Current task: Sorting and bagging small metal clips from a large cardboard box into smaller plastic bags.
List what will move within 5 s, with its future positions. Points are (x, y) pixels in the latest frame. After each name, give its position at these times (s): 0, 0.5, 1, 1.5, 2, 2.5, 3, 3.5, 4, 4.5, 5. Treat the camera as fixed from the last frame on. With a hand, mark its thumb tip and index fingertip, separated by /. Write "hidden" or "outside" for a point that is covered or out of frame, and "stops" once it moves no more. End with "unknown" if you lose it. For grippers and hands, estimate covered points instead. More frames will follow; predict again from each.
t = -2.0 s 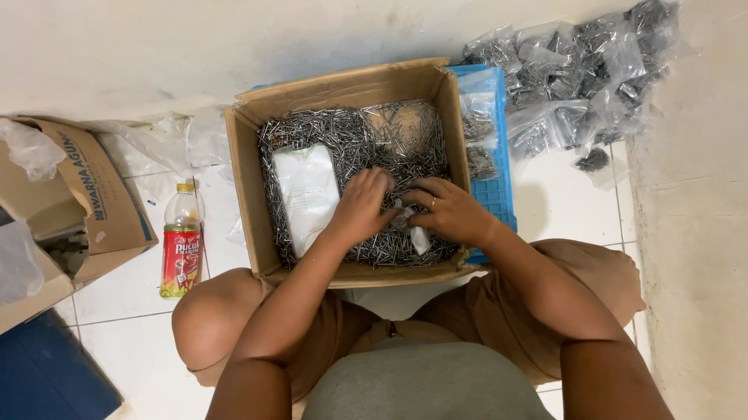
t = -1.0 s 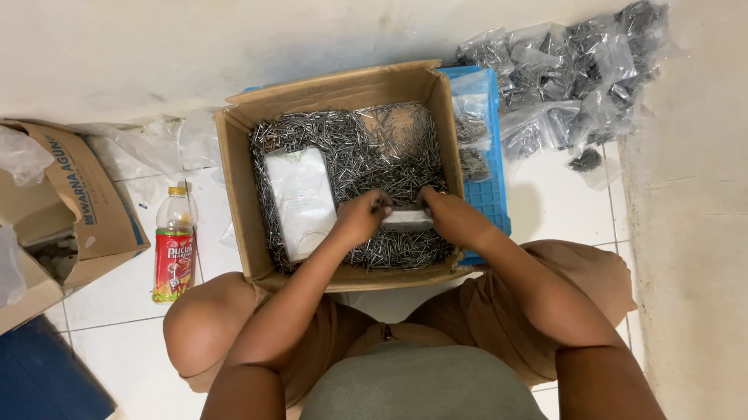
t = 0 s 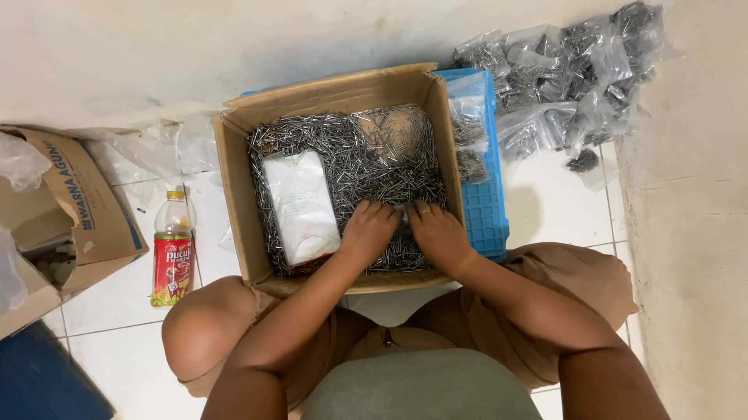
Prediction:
small clear plastic bag of nails: (403, 217) (403, 216) (403, 217) (405, 217) (403, 218) (404, 223) (406, 205) (409, 201) (433, 193) (486, 152) (468, 146)
left hand: (388, 217)/(395, 213) (393, 234)/(399, 205) (397, 234)/(400, 205) (387, 224)/(394, 210) (395, 205)/(402, 205) (389, 201)/(391, 205) (393, 192)/(391, 184) (404, 220)/(392, 183) (421, 202)/(412, 177) (473, 144)/(464, 145) (461, 170)/(439, 139)
right hand: (421, 225)/(410, 205) (415, 227)/(407, 197) (409, 242)/(409, 199) (422, 221)/(415, 209) (417, 206)/(408, 205) (406, 200)/(410, 198) (411, 205)/(413, 185) (412, 219)/(416, 185) (439, 196)/(439, 173) (485, 158)/(488, 147) (464, 158)/(464, 149)

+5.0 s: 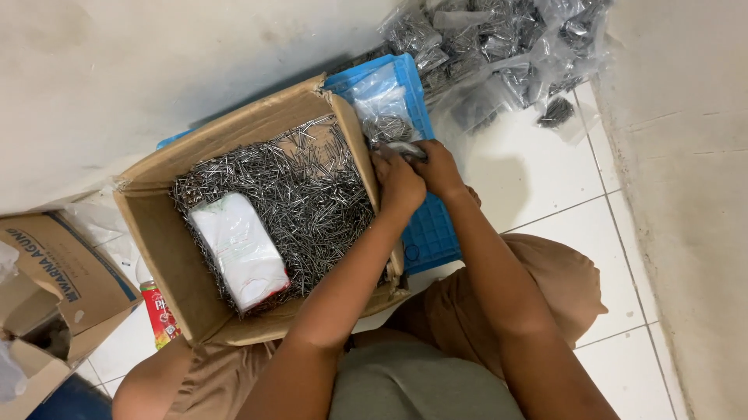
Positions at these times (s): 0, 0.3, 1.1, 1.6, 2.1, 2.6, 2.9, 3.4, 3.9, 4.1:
small clear plastic bag of nails: (403, 153) (406, 157) (406, 153) (405, 153) (405, 164) (414, 191) stops
left hand: (406, 176)/(377, 143) (408, 182)/(404, 151) (418, 176)/(416, 152) (399, 192)/(411, 155) (408, 193)/(408, 165) (298, 264)/(303, 258) (274, 268)/(278, 268) (277, 267)/(280, 258) (276, 261)/(278, 253) (273, 257)/(276, 247)
right hand: (410, 158)/(412, 145) (415, 168)/(418, 138) (408, 196)/(404, 154) (409, 204)/(408, 153) (426, 206)/(414, 157) (320, 273)/(297, 238) (292, 275)/(289, 268) (295, 278)/(287, 266) (292, 264)/(289, 263) (290, 252)/(283, 253)

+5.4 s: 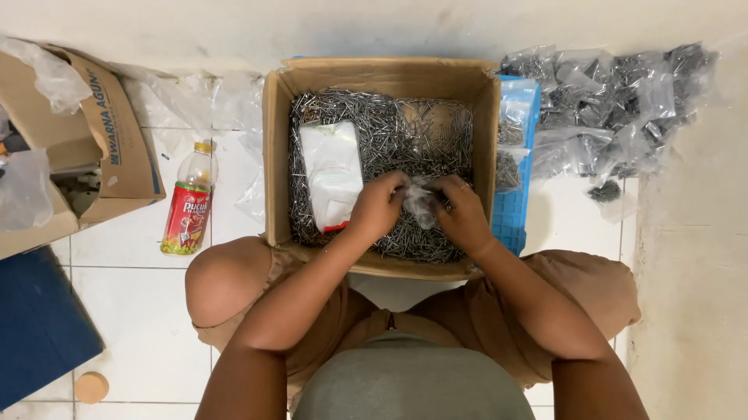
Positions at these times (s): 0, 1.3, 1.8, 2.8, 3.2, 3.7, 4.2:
small clear plastic bag: (418, 201) (424, 201) (414, 205) (415, 197) (421, 200) (432, 208) (431, 209)
left hand: (408, 190)/(412, 187) (408, 213)/(415, 205) (406, 206)/(405, 193) (405, 197)/(402, 200) (409, 209)/(402, 188) (422, 223)/(420, 200) (421, 211)/(421, 207)
right hand: (432, 197)/(427, 186) (431, 221)/(432, 204) (422, 218)/(417, 192) (431, 207)/(424, 209) (440, 207)/(434, 203) (453, 211)/(442, 210) (452, 216)/(447, 213)

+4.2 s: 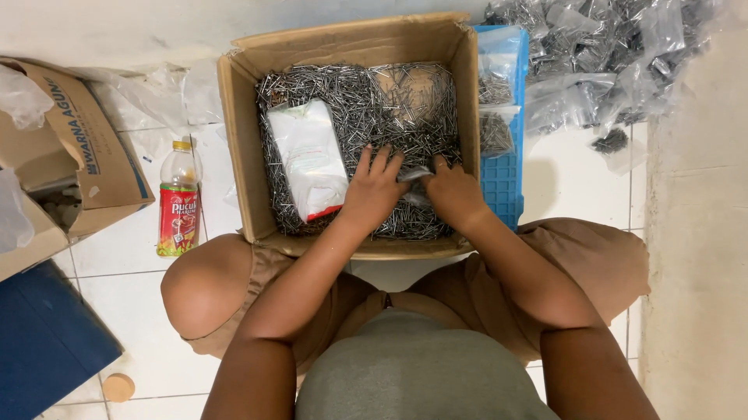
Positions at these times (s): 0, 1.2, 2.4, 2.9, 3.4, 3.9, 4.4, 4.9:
right hand: (437, 189)/(432, 186) (435, 211)/(428, 202) (437, 189)/(441, 188) (438, 192)/(433, 186) (424, 211)/(425, 208) (428, 221)/(426, 214) (429, 227)/(428, 217) (426, 191)/(430, 189)

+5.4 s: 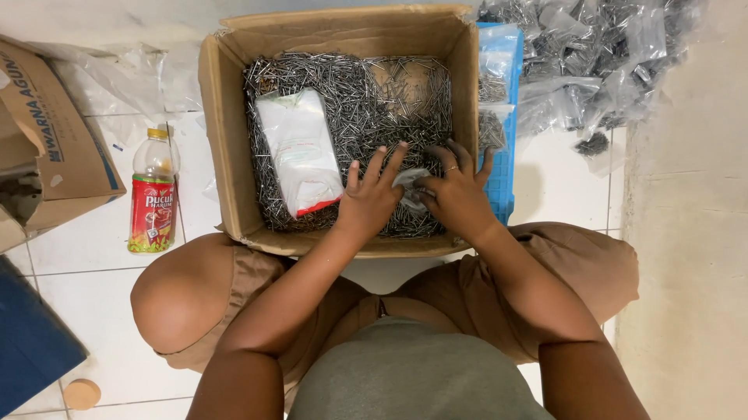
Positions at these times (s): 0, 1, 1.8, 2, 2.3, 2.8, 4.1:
right hand: (422, 194)/(422, 188) (425, 219)/(421, 216) (426, 223)/(423, 213) (442, 211)/(445, 201) (436, 196)/(443, 190) (436, 218)/(430, 213) (436, 207)/(432, 204)

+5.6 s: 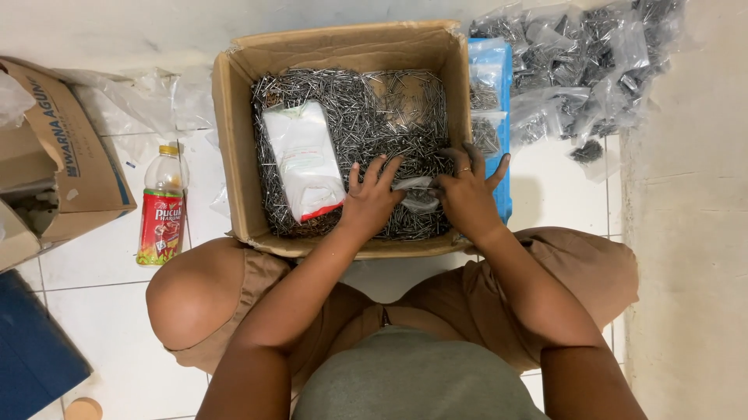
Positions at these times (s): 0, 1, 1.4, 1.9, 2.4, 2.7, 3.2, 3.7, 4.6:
right hand: (434, 191)/(438, 187) (428, 197)/(432, 193) (426, 205)/(429, 197) (425, 204)/(428, 192) (448, 214)/(445, 208) (445, 220)/(441, 208) (439, 205)/(439, 198) (438, 217)/(437, 212) (444, 215)/(446, 206)

